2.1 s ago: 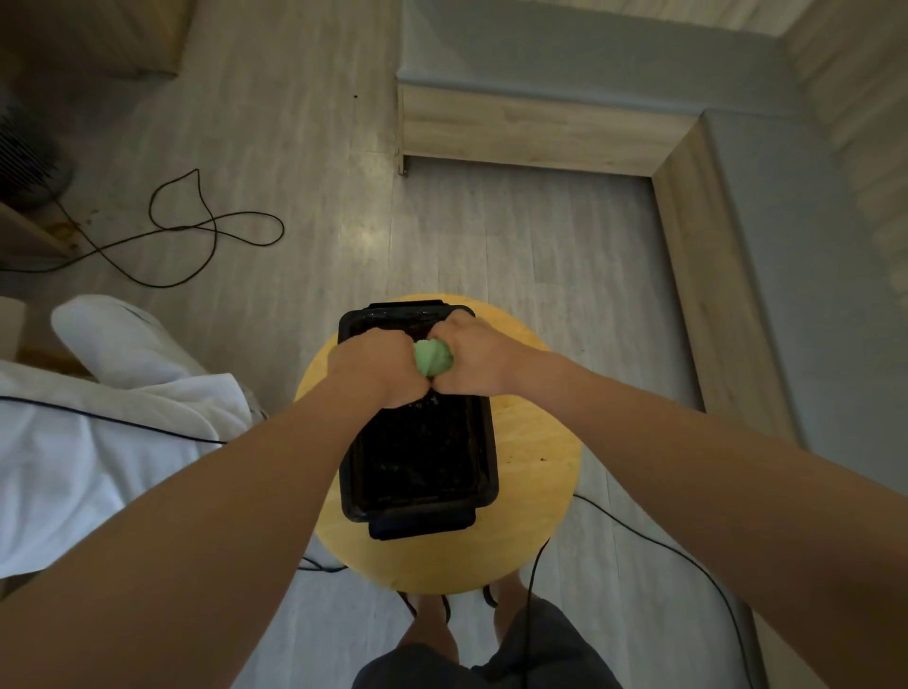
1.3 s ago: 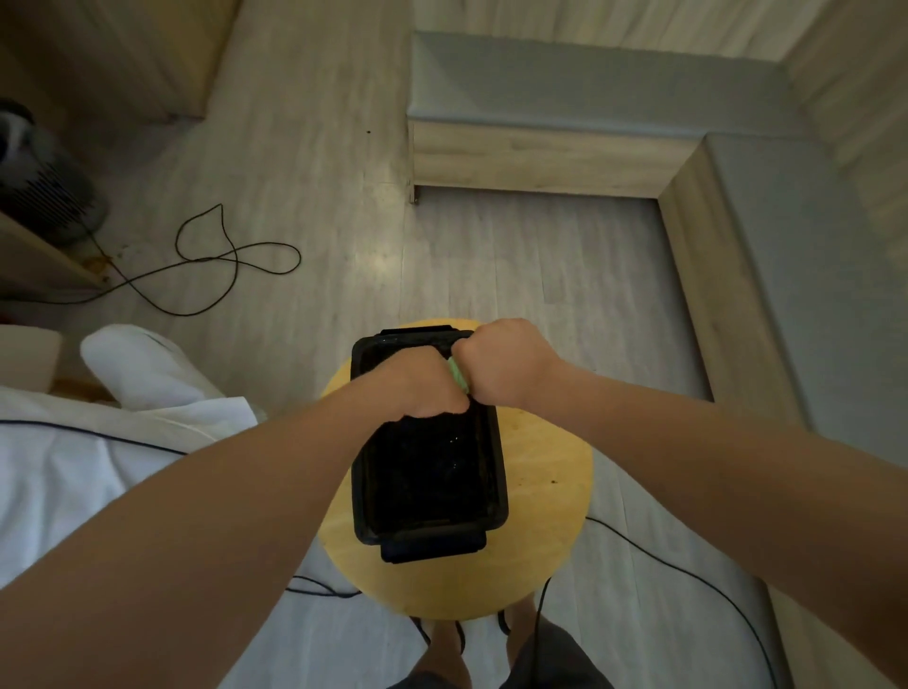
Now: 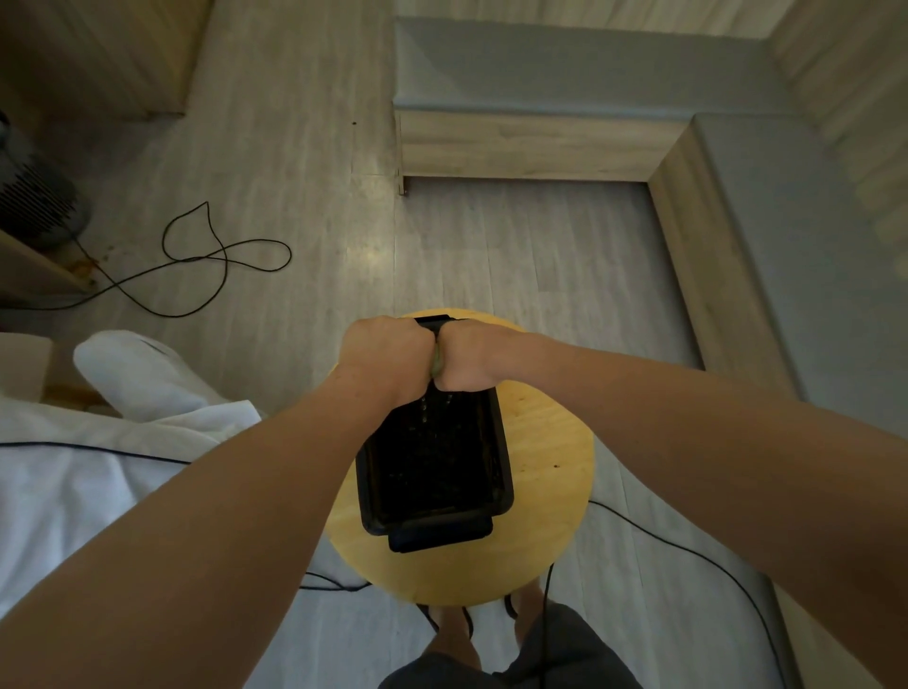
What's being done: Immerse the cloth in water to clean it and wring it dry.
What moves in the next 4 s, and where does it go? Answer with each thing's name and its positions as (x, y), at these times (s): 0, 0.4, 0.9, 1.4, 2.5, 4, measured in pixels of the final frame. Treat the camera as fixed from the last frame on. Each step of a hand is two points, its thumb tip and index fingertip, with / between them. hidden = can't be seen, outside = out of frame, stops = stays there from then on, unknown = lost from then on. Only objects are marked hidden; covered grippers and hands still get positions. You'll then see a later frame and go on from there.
light green cloth: (436, 358) (447, 360) (679, 308) outside outside outside
left hand: (411, 357)/(407, 361) (417, 354)/(415, 357) (686, 278)/(668, 276) outside unknown
right hand: (448, 375)/(460, 379) (448, 386)/(463, 385) (721, 313)/(713, 278) outside outside outside

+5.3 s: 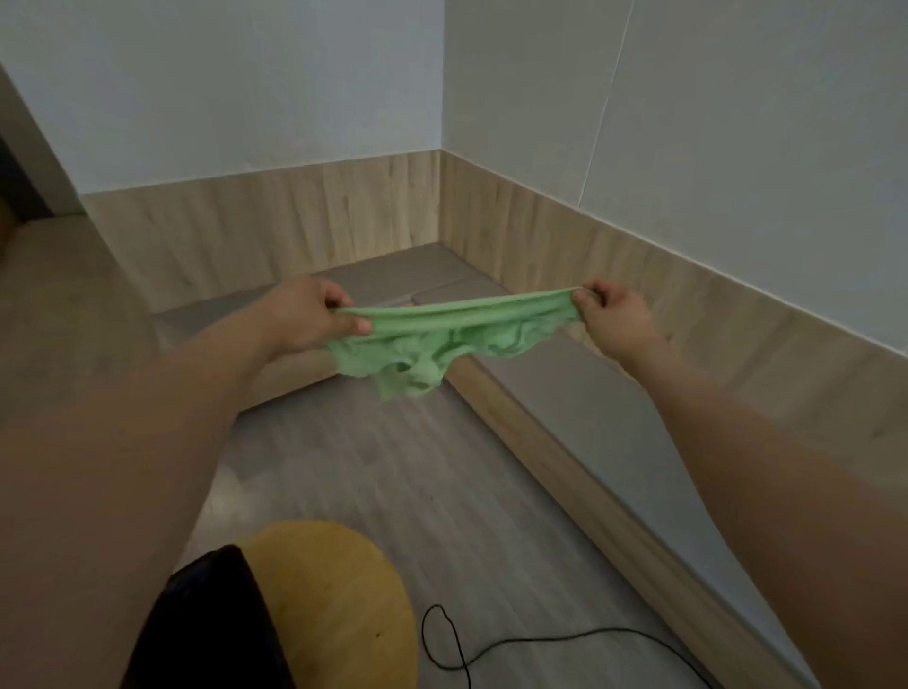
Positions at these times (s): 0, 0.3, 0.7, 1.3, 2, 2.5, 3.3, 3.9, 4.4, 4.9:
light green cloth: (447, 334) (458, 339) (457, 373) (489, 395) (458, 305) (462, 321) (424, 400) (444, 379) (393, 388) (390, 359)
left hand: (370, 323)/(350, 326) (357, 291)/(361, 292) (360, 330)/(348, 333) (460, 303)/(465, 313) (432, 232)/(458, 231) (401, 246)/(422, 251) (391, 335)/(407, 326) (409, 371)/(407, 346) (380, 358)/(375, 352) (341, 336)/(369, 342)
right hand: (581, 291)/(577, 302) (579, 276)/(574, 284) (581, 331)/(575, 343) (527, 322)/(527, 323) (489, 292)/(493, 275) (512, 263)/(488, 270) (456, 357)/(457, 332) (477, 369)/(468, 332) (412, 393)/(422, 364) (431, 329)/(421, 328)

